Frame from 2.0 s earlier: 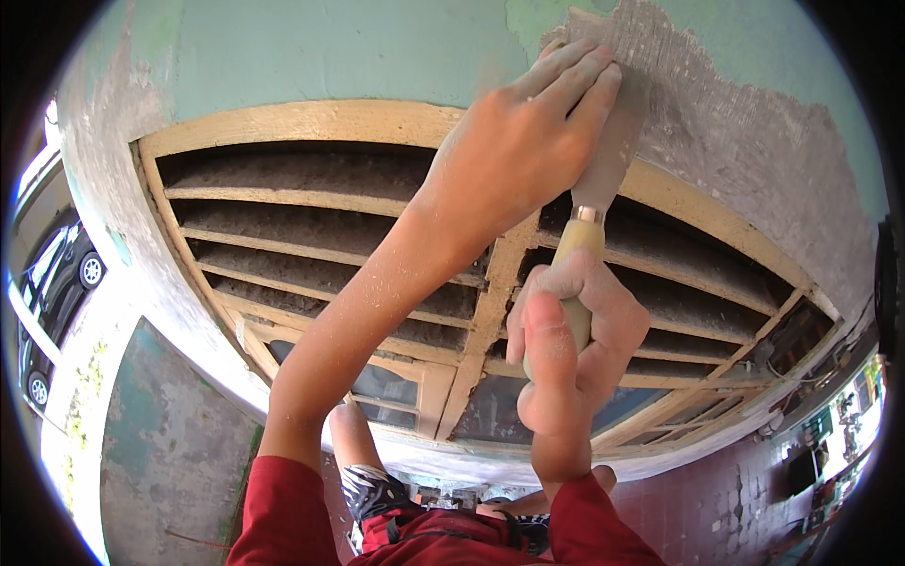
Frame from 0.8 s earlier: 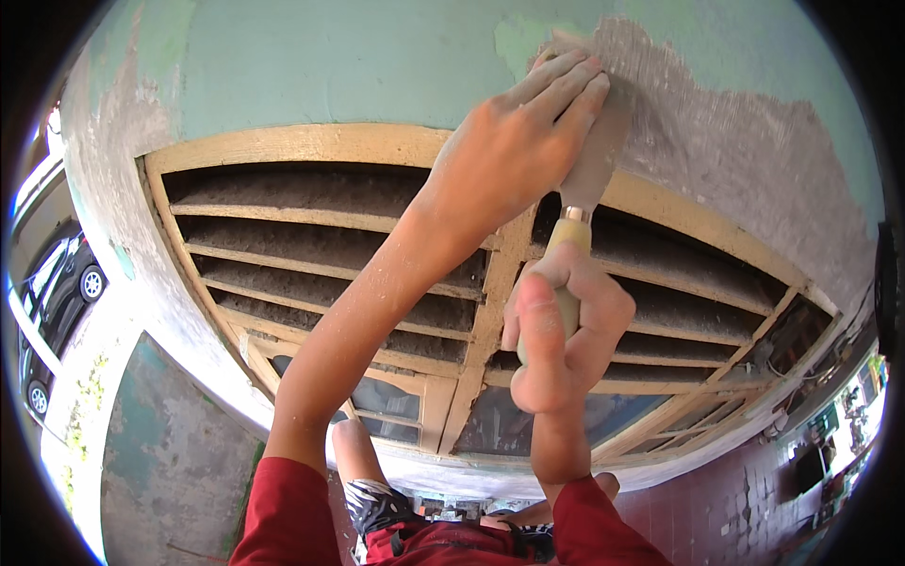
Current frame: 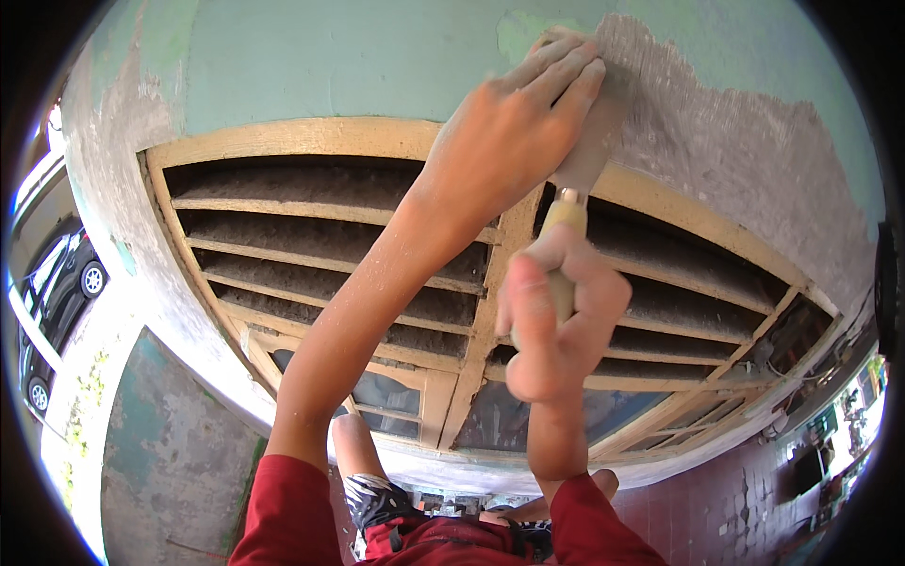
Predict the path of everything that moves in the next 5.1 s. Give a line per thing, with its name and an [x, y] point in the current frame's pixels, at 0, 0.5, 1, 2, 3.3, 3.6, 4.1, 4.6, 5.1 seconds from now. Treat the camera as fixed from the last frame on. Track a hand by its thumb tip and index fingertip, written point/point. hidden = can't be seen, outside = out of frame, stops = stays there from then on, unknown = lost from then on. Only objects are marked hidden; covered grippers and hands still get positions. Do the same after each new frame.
metal paint scraper with cream handle: [575, 175] [574, 181] [561, 173] [415, 451] [616, 135] [615, 163] [595, 186] [593, 163] [612, 164]
left hand: [559, 116]/[591, 66] [553, 118]/[597, 65] [544, 113]/[570, 58] [372, 466]/[363, 428] [599, 80]/[625, 36] [596, 112]/[618, 67] [579, 124]/[590, 75] [588, 111]/[593, 63] [596, 97]/[608, 63]
right hand: [497, 270]/[515, 301] [494, 267]/[516, 296] [484, 264]/[502, 295] [437, 499]/[434, 494] [647, 193]/[577, 239] [634, 232]/[575, 270] [600, 271]/[558, 301] [597, 240]/[554, 280] [629, 249]/[573, 279]

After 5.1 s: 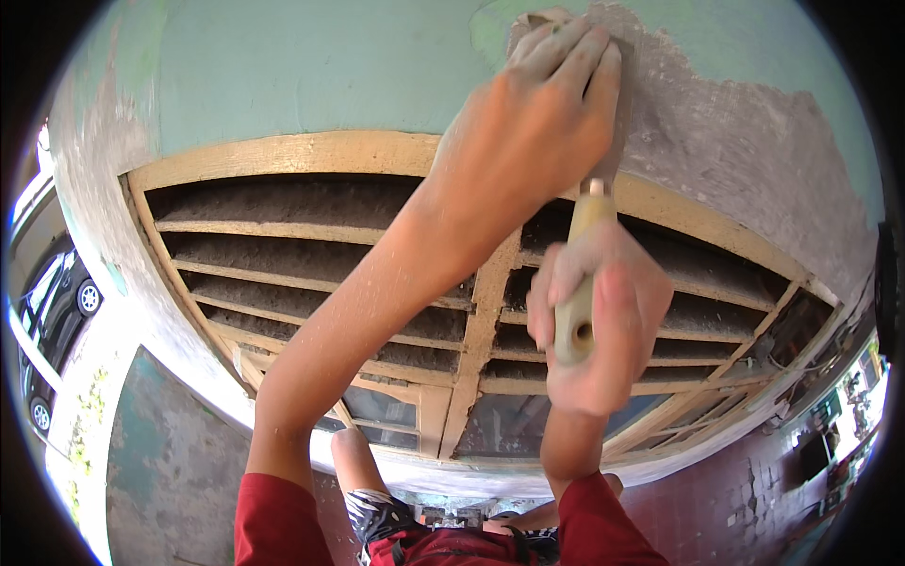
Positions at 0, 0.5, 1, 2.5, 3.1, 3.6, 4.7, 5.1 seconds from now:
metal paint scraper with cream handle: [598, 170] [617, 173] [618, 157] [508, 425] [537, 421] [401, 461] [494, 435] [536, 366]
left hand: [579, 94]/[591, 56] [593, 109]/[615, 53] [602, 90]/[616, 54] [458, 509]/[456, 495] [474, 522]/[484, 505] [484, 520]/[488, 501] [489, 532]/[485, 502] [476, 517]/[481, 493]
right hand: [618, 273]/[558, 300] [664, 279]/[584, 311] [639, 242]/[581, 292] [504, 486]/[521, 424] [513, 461]/[512, 439] [403, 502]/[404, 479] [492, 475]/[484, 460] [540, 423]/[524, 391]

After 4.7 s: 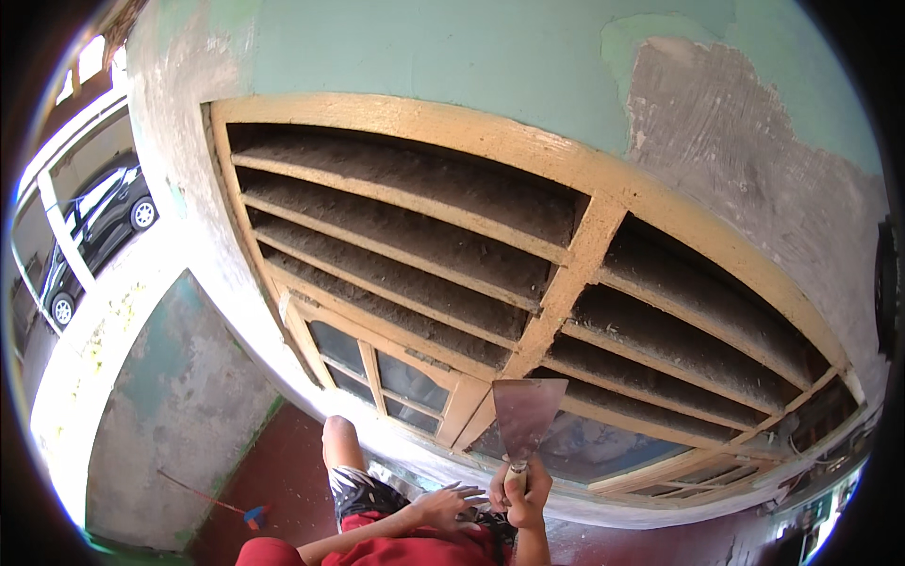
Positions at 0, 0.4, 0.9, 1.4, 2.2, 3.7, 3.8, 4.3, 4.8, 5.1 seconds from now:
metal paint scraper with cream handle: [520, 440] [585, 383] [675, 331] [691, 300] [713, 240] [739, 247] [734, 249] [743, 227] [734, 237] [720, 250]
left hand: [478, 533]/[484, 503] [471, 515]/[483, 493] [459, 520]/[475, 515] [523, 409]/[548, 386] [710, 173]/[743, 142] [733, 163]/[759, 122] [731, 165]/[757, 124] [728, 148]/[751, 114] [724, 151]/[748, 115] [725, 156]/[749, 120]
right hand: [507, 479]/[502, 462] [573, 440]/[566, 405] [663, 393]/[665, 319] [700, 355]/[711, 290] [717, 305]/[710, 239] [670, 427]/[661, 424] [663, 432]/[655, 425] [732, 387]/[675, 404] [707, 388]/[660, 403] [634, 415]/[638, 408]

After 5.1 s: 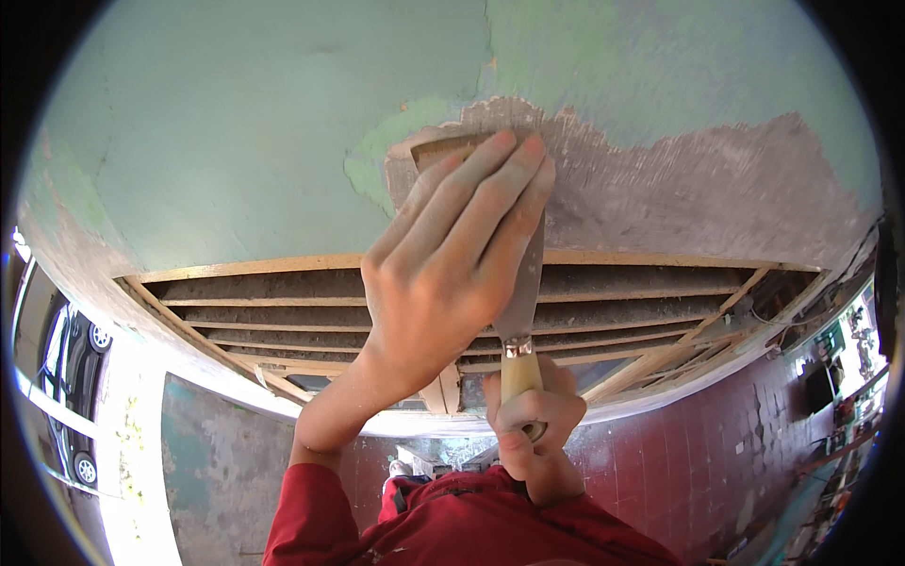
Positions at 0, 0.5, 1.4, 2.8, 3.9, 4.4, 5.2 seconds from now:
metal paint scraper with cream handle: [516, 316] [524, 302] [525, 312] [509, 312] [455, 299] [460, 314] [459, 330]
left hand: [515, 215]/[541, 163] [517, 211]/[547, 157] [519, 218]/[550, 165] [508, 211]/[533, 160] [454, 197]/[471, 135] [458, 209]/[478, 166] [446, 234]/[458, 178]
right hand: [483, 434]/[491, 424] [509, 424]/[508, 412] [505, 438]/[503, 421] [488, 434]/[490, 421] [448, 416]/[458, 409] [444, 414]/[454, 410] [460, 431]/[468, 423]

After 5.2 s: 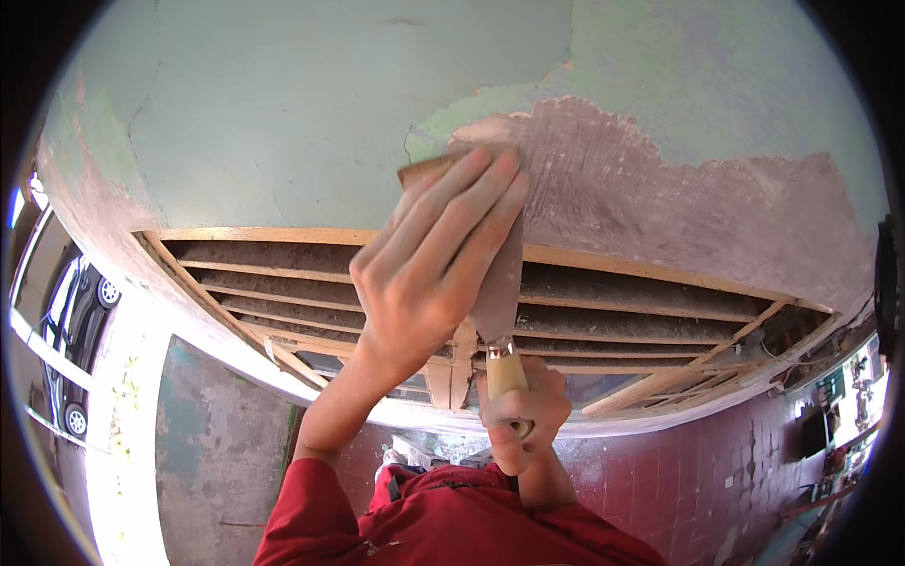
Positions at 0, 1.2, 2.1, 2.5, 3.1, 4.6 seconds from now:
metal paint scraper with cream handle: [495, 318] [489, 300] [586, 341] [564, 304] stops
left hand: [494, 221]/[515, 168] [480, 202]/[499, 147] [560, 303]/[576, 296] [564, 230]/[595, 183] [573, 193]/[595, 151] [575, 200]/[603, 154]
right hand: [480, 422]/[487, 416] [487, 418]/[485, 405] [532, 393]/[525, 374] [528, 356]/[532, 291] [520, 377]/[605, 278] [522, 368]/[596, 273]

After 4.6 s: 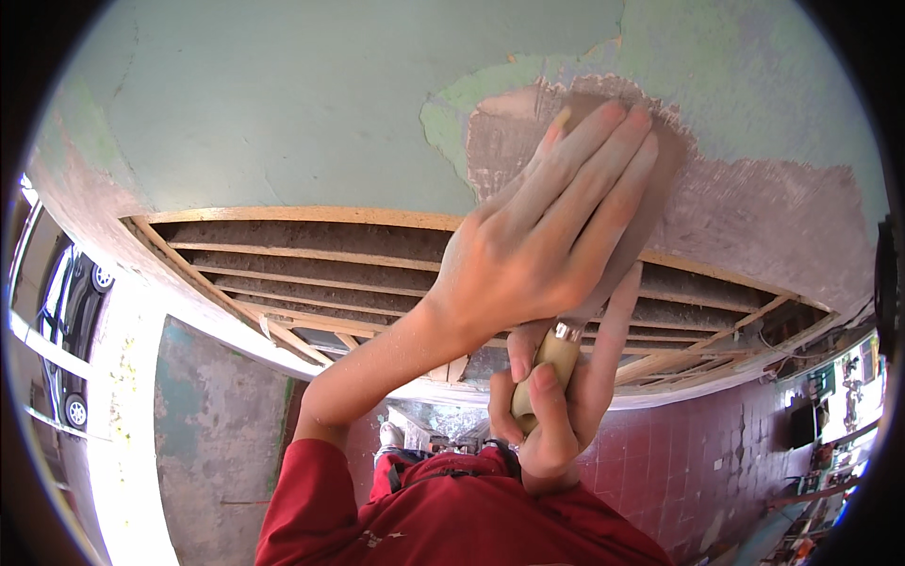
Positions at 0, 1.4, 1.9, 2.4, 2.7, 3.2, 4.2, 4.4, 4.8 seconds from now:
metal paint scraper with cream handle: [584, 301] [566, 297] [573, 291] [564, 311] [566, 306] [562, 296] [547, 311] [555, 290] [544, 297]
left hand: [603, 185]/[641, 140] [591, 179]/[629, 129] [594, 170]/[632, 128] [586, 188]/[626, 144] [588, 176]/[631, 131] [579, 189]/[623, 144] [570, 193]/[608, 149] [575, 175]/[614, 127] [564, 185]/[605, 141]
right hand: [540, 362]/[616, 261] [522, 354]/[609, 250] [530, 351]/[610, 249] [522, 369]/[601, 259] [527, 361]/[616, 243] [519, 351]/[609, 239] [504, 362]/[594, 249] [508, 350]/[588, 239] [500, 355]/[580, 247]

